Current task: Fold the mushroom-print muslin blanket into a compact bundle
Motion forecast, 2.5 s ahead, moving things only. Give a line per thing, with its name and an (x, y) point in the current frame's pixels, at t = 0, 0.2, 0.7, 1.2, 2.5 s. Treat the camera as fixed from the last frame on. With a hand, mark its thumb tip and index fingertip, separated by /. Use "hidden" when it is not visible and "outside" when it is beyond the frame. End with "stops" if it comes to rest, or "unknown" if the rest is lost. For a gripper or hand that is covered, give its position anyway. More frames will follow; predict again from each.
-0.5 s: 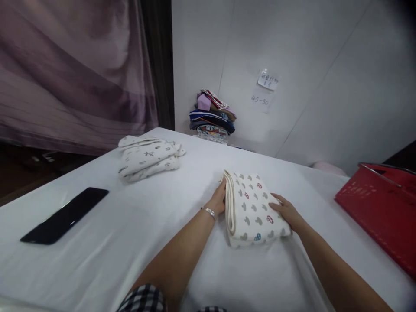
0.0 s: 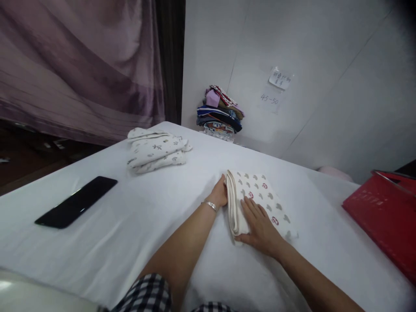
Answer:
mushroom-print muslin blanket: (257, 203) (257, 203) (255, 206) (257, 204) (233, 246)
left hand: (225, 174)/(238, 179) (225, 174)/(239, 179) (225, 173)/(238, 177) (233, 176)/(239, 180) (241, 187)/(238, 181)
right hand: (238, 238)/(240, 202) (243, 240)/(241, 209) (258, 229)/(251, 213) (248, 243)/(243, 219) (278, 246)/(266, 231)

